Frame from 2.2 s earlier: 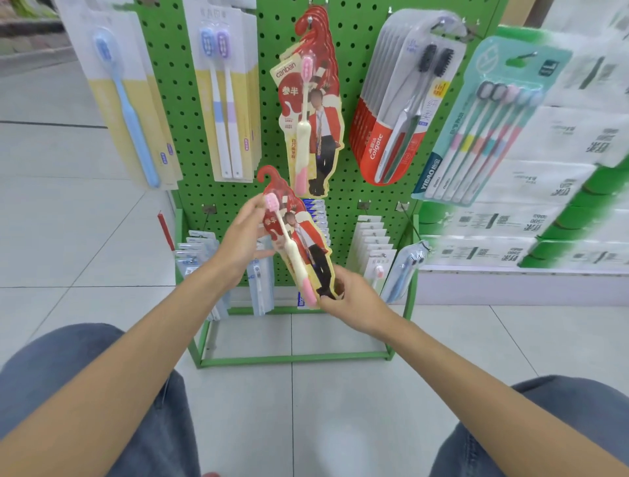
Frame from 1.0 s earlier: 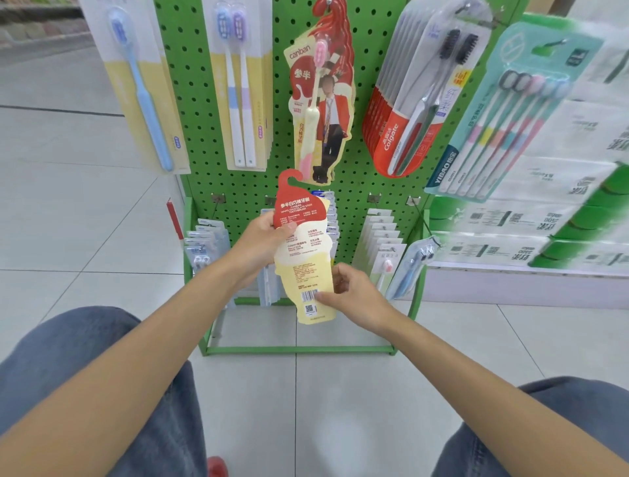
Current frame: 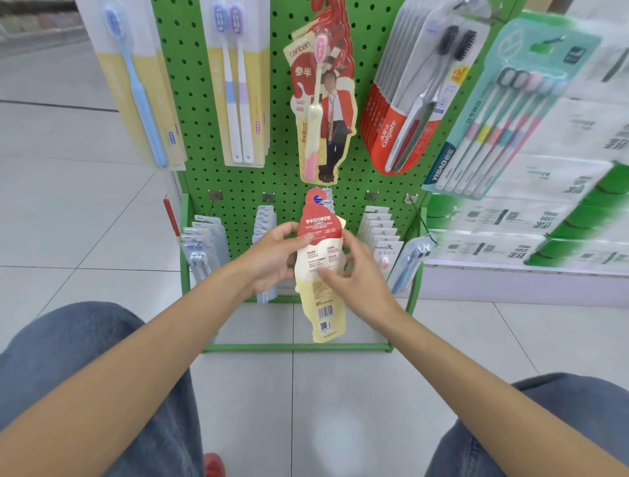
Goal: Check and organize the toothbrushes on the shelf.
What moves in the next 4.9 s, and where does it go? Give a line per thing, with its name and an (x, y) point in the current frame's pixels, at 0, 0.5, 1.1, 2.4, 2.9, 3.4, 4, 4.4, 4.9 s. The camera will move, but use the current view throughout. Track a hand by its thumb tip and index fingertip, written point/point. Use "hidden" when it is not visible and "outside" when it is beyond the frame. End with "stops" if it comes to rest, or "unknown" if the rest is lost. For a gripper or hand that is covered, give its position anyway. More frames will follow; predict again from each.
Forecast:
red and yellow Canban toothbrush pack: (320, 268) (333, 269) (335, 238) (360, 88) hidden hidden hidden hidden hidden
red and yellow Canban toothbrush pack: hidden hidden hidden hidden hidden (345, 56) (368, 101) (377, 115) (340, 206)
left hand: (314, 238)/(318, 235) (308, 234)/(303, 232) (322, 208)/(324, 202) (331, 5)/(316, 0) (330, 9)/(320, 3) (328, 14)/(321, 8) (328, 10)/(327, 3) (328, 15)/outside (338, 150)/(344, 164)
right hand: (317, 267)/(331, 226) (336, 258)/(333, 264) (358, 198)/(353, 192) (347, 22)/(343, 26) outside outside outside outside (360, 120)/(346, 114)

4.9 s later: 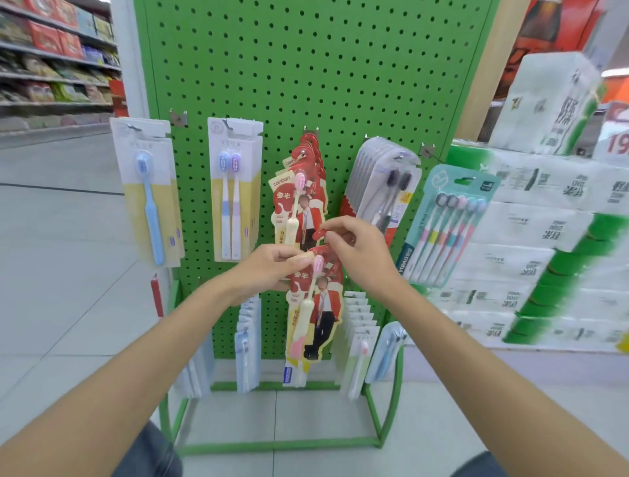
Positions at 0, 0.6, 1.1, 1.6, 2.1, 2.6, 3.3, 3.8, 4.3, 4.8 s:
red and yellow Canban toothbrush pack: (316, 303) (310, 339) (294, 331) (278, 321) (268, 324) (277, 331) (292, 358) (292, 352) (313, 351) (325, 308)
left hand: (314, 257)/(320, 265) (306, 299)/(313, 302) (272, 293)/(280, 292) (241, 262)/(273, 274) (258, 281)/(269, 279) (265, 285)/(275, 280) (296, 313)/(306, 307) (292, 310)/(293, 296) (296, 314)/(297, 300) (311, 277)/(318, 273)
right hand: (331, 233)/(320, 229) (322, 292)/(321, 318) (306, 367)/(307, 376) (302, 378)/(314, 389) (285, 381)/(281, 359) (293, 385)/(293, 374) (313, 319)/(309, 322) (309, 326)/(313, 303) (317, 329)/(310, 327) (347, 261)/(336, 251)

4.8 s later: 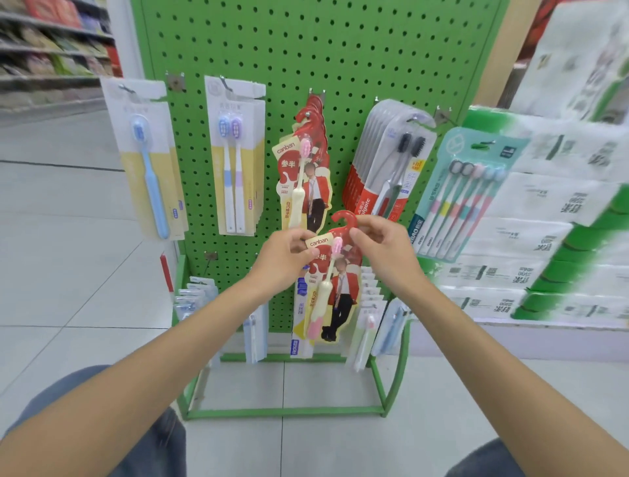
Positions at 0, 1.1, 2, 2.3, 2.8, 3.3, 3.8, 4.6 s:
red and yellow Canban toothbrush pack: (331, 280) (348, 155) hidden hidden hidden hidden hidden hidden
red and yellow Canban toothbrush pack: hidden hidden hidden (335, 156) (355, 179) (349, 245) (321, 293) (311, 301)
left hand: (316, 250)/(324, 245) (303, 117)/(305, 113) (306, 121)/(309, 118) (306, 121)/(309, 119) (309, 117)/(316, 113) (356, 187)/(345, 171) (326, 259)/(325, 257) (295, 261)/(296, 257)
right hand: (354, 232)/(343, 222) (352, 89)/(344, 85) (317, 103)/(317, 98) (340, 92)/(337, 90) (365, 92)/(353, 92) (365, 166)/(350, 158) (338, 234)/(339, 236) (317, 342)/(319, 341)

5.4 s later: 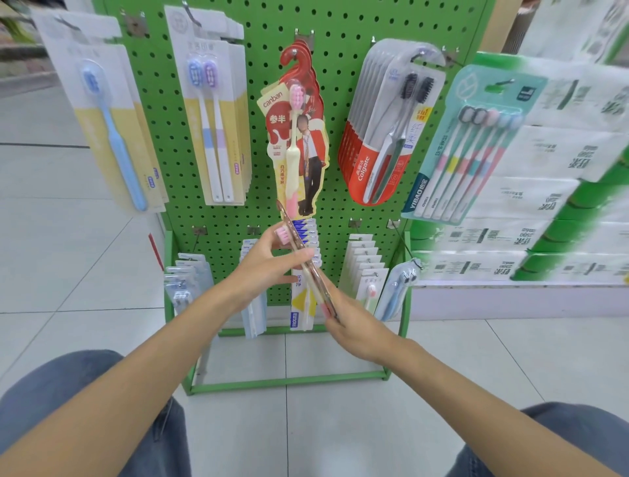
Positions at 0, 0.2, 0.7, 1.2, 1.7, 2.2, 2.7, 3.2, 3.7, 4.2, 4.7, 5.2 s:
red and yellow Canban toothbrush pack: (309, 266) (307, 270) (308, 276) (317, 294) (320, 299) (318, 287) (330, 281) (325, 275) (327, 289) (327, 265) (337, 240) (332, 272)
left hand: (312, 248)/(300, 230) (301, 260)/(305, 229) (292, 250)/(300, 230) (306, 266)/(317, 250) (311, 271)/(322, 254) (306, 261)/(311, 246) (314, 249)/(327, 246) (307, 251)/(314, 245) (303, 245)/(303, 234) (310, 231)/(315, 222) (319, 198)/(322, 192) (313, 229)/(315, 227)
right hand: (327, 317)/(310, 266) (305, 339)/(315, 263) (316, 323)/(318, 303) (331, 268)/(332, 266) (346, 245)/(344, 259) (332, 261)/(340, 242) (309, 269)/(326, 240) (337, 259)/(323, 268) (343, 263)/(333, 255) (352, 222)/(346, 211) (357, 173)/(353, 160) (344, 238)/(338, 244)

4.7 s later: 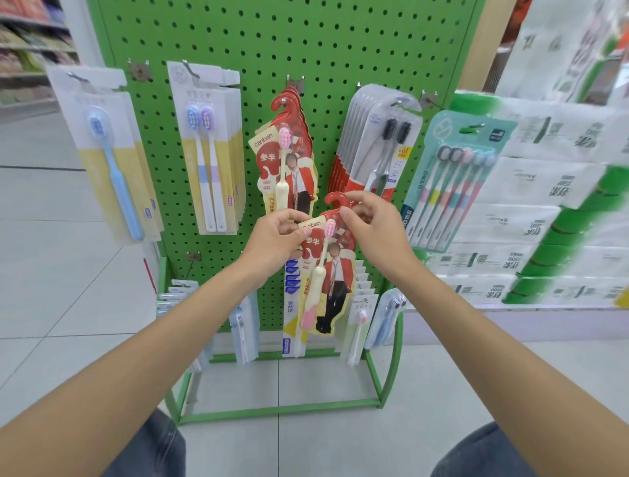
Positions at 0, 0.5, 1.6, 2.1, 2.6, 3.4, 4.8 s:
red and yellow Canban toothbrush pack: (325, 269) (321, 300) (320, 292) (309, 302) (310, 302) (333, 263) (327, 134)
left hand: (308, 229)/(311, 223) (302, 258)/(305, 256) (307, 255)/(307, 247) (297, 270)/(301, 244) (299, 270)/(303, 249) (338, 219)/(327, 201) (290, 102)/(289, 103)
right hand: (343, 206)/(339, 195) (332, 267)/(326, 273) (332, 339)/(319, 286) (321, 324)/(327, 304) (330, 295)/(332, 279) (353, 238)/(353, 250) (338, 72)/(332, 73)

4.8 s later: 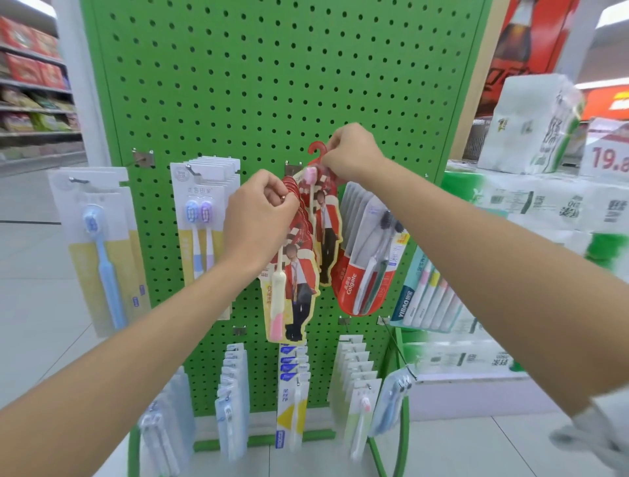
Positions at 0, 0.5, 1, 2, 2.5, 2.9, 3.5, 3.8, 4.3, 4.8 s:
red and yellow Canban toothbrush pack: (324, 216) (318, 231) hidden hidden hidden hidden hidden hidden hidden hidden
red and white Colgate toothbrush twin pack: (376, 258) (376, 258) (376, 258) (388, 250) (368, 277) (348, 359) (334, 410) (332, 412) (341, 413) (334, 417)
left hand: (290, 196)/(289, 198) (290, 196)/(289, 199) (290, 193)/(288, 196) (372, 196)/(369, 200) (350, 217)/(350, 222) (343, 295)/(345, 295) (319, 357)/(330, 358) (310, 362)/(320, 362) (346, 379)/(338, 373) (318, 375)/(332, 370)
right hand: (334, 162)/(329, 162) (304, 184)/(305, 186) (341, 162)/(328, 164) (424, 202)/(406, 174) (399, 223)/(386, 203) (362, 289)/(354, 293) (352, 373)/(333, 387) outside outside/(340, 438) outside/(343, 429)

